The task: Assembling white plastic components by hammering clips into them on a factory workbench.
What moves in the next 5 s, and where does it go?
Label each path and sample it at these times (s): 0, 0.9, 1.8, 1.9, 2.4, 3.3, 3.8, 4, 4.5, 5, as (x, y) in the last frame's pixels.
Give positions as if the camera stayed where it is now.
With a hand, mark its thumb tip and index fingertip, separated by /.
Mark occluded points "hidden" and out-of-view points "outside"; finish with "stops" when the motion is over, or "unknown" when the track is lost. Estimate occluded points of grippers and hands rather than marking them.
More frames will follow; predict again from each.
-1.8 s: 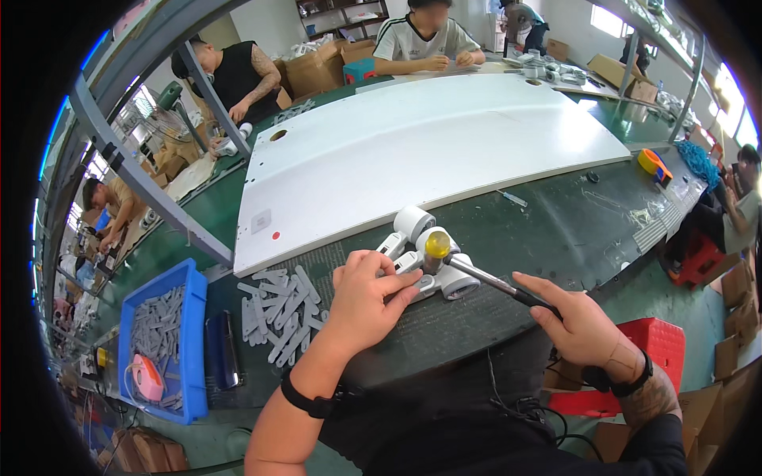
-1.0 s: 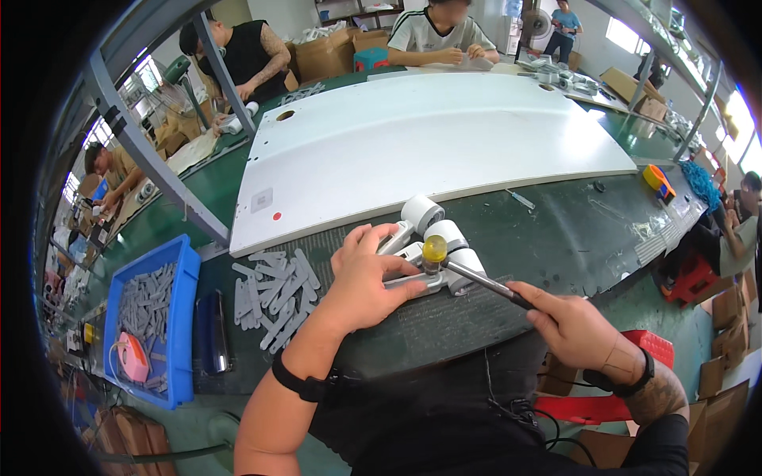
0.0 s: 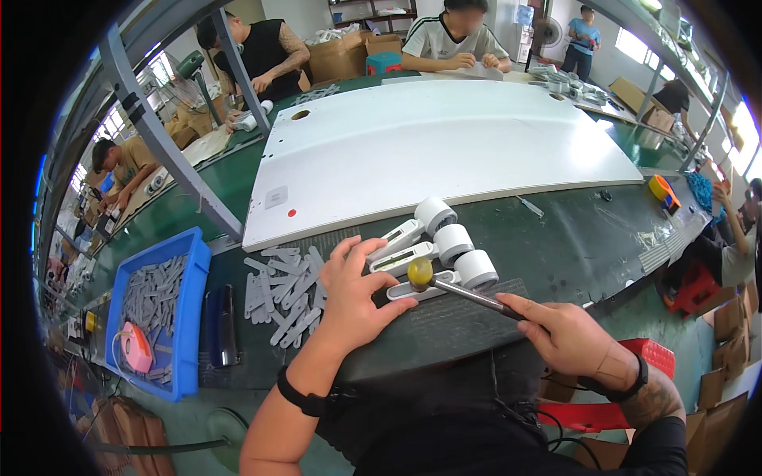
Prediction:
yellow-headed mallet: (472, 296) (445, 299) (529, 265) (527, 271) (527, 269) (483, 231) (472, 256) (481, 224) (476, 256) (449, 251)
grey plastic clip strip: hidden hidden hidden hidden (400, 237) (407, 258) (410, 261) (408, 260) (401, 264) (401, 264)
left hand: (408, 306)/(389, 292) (413, 308)/(394, 286) (303, 284)/(298, 283) (311, 290)/(304, 294) (395, 250)/(396, 234) (409, 263)/(407, 252) (413, 266)/(407, 256) (413, 267)/(407, 259) (389, 284)/(376, 272) (391, 284)/(375, 271)
right hand: (529, 324)/(506, 289) (506, 326)/(479, 295) (557, 311)/(548, 281) (556, 314)/(547, 284) (554, 315)/(547, 283) (527, 277)/(516, 240) (517, 289)/(500, 260) (528, 272)/(513, 238) (518, 285)/(502, 253) (507, 284)/(486, 247)

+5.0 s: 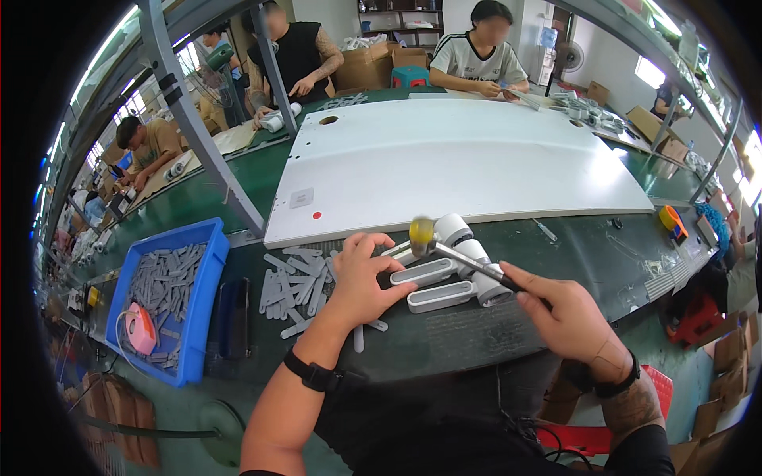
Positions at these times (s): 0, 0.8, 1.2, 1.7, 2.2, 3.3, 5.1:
yellow-headed mallet: (472, 264) (459, 274) (549, 260) (536, 272) (489, 218) (479, 244) (468, 209)
grey plastic clip strip: (375, 324) (375, 324) (368, 321) (417, 239) (423, 242) (428, 245) (413, 248)
left hand: (410, 292)/(395, 279) (409, 294)/(397, 271) (360, 328)/(362, 317) (412, 242)/(412, 231) (418, 246)/(415, 236) (427, 244)/(417, 242) (407, 262)/(394, 253)
right hand: (524, 300)/(507, 264) (505, 313)/(489, 279) (567, 303)/(561, 277) (559, 317)/(554, 287) (527, 264)/(517, 232) (515, 276)/(503, 247) (514, 261)/(499, 227)

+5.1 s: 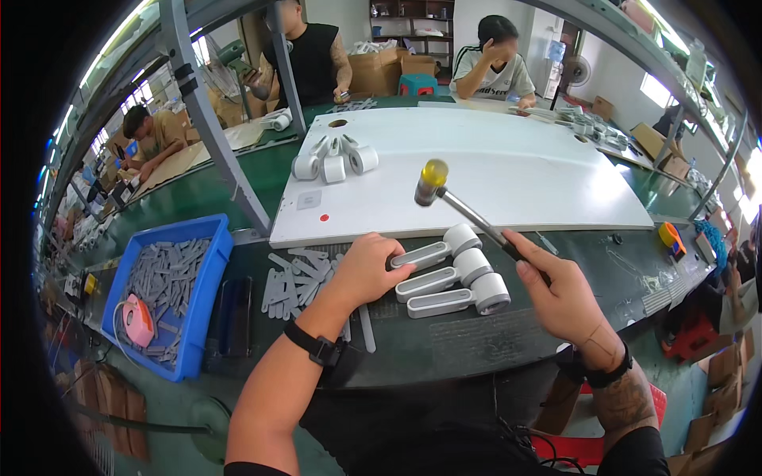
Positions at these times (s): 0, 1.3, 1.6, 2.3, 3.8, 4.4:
yellow-headed mallet: (476, 219) (552, 236) (601, 242) (594, 261) (584, 260) (573, 255)
bunch of three white plastic components: (455, 274) (465, 274) (504, 271) (541, 99) stops
bunch of three white plastic components: (335, 161) (335, 161) (335, 161) (335, 161) (452, 171) (451, 291)
grey plastic clip strip: (439, 301) (438, 299) (455, 300) hidden hidden hidden
grey plastic clip strip: (425, 282) (425, 282) (446, 282) hidden hidden hidden
grey plastic clip strip: (419, 255) (425, 261) (442, 258) hidden hidden hidden
left hand: (412, 268)/(399, 259) (429, 315)/(419, 265) (446, 317)/(445, 268) (437, 131)/(415, 118) (436, 207)/(432, 179) (429, 346)/(425, 283)
right hand: (519, 271)/(506, 238) (572, 277)/(572, 251) (607, 279)/(612, 261) (608, 298)/(612, 279) (602, 295)/(609, 271) (591, 285)/(601, 259)

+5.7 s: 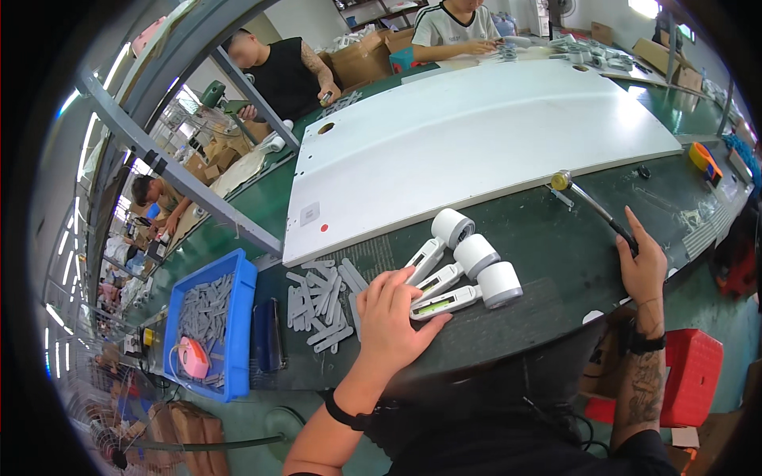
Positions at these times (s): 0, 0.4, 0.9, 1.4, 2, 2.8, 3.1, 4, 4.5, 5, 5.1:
yellow-headed mallet: (595, 207) (594, 207) (596, 206) (591, 207) (593, 208) (589, 241) (547, 265) (537, 268) (522, 296) (527, 265) (521, 272)
grey plastic clip strip: hidden hidden hidden hidden (374, 308) (441, 299) (455, 293) (447, 299) (444, 302) (438, 303) (438, 303)
left hand: (443, 317)/(419, 291) (358, 289)/(348, 275) (357, 291)/(360, 280) (359, 287)/(356, 280) (364, 313)/(364, 309) (451, 295)/(448, 289) (450, 296)/(457, 283) (458, 304)/(451, 298) (460, 305)/(452, 300) (443, 322)/(421, 309) (444, 322)/(422, 310)
right hand: (622, 239)/(628, 206) (623, 240)/(629, 208) (625, 237)/(629, 207) (620, 241)/(622, 213) (622, 239)/(622, 212) (610, 289)/(605, 263) (585, 312)/(578, 279) (573, 328)/(561, 287) (571, 334)/(558, 297) (578, 328)/(564, 284) (573, 328)/(559, 283)

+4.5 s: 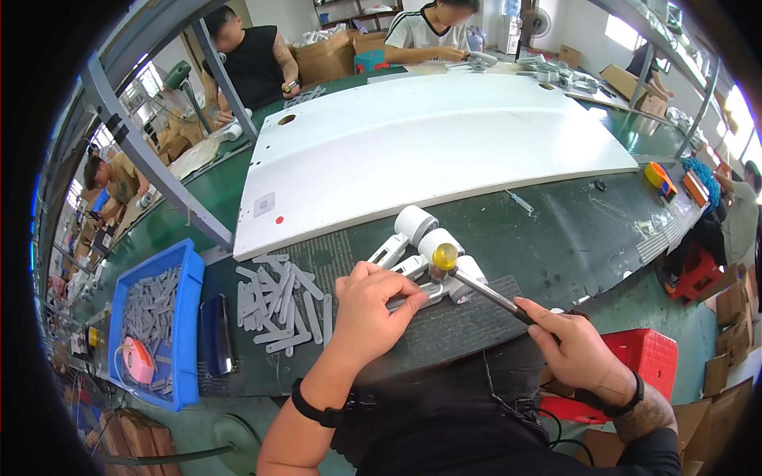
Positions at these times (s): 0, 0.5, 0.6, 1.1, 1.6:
yellow-headed mallet: (488, 293) (496, 261) (490, 267) (458, 307) (440, 305)
left hand: (423, 303)/(415, 297) (404, 320)/(381, 307) (405, 320)/(382, 308) (408, 319)/(385, 305) (410, 320)/(385, 301)
right hand: (538, 329)/(524, 293) (547, 321)/(533, 280) (543, 321)/(528, 278) (517, 332)/(496, 300) (503, 334)/(478, 302)

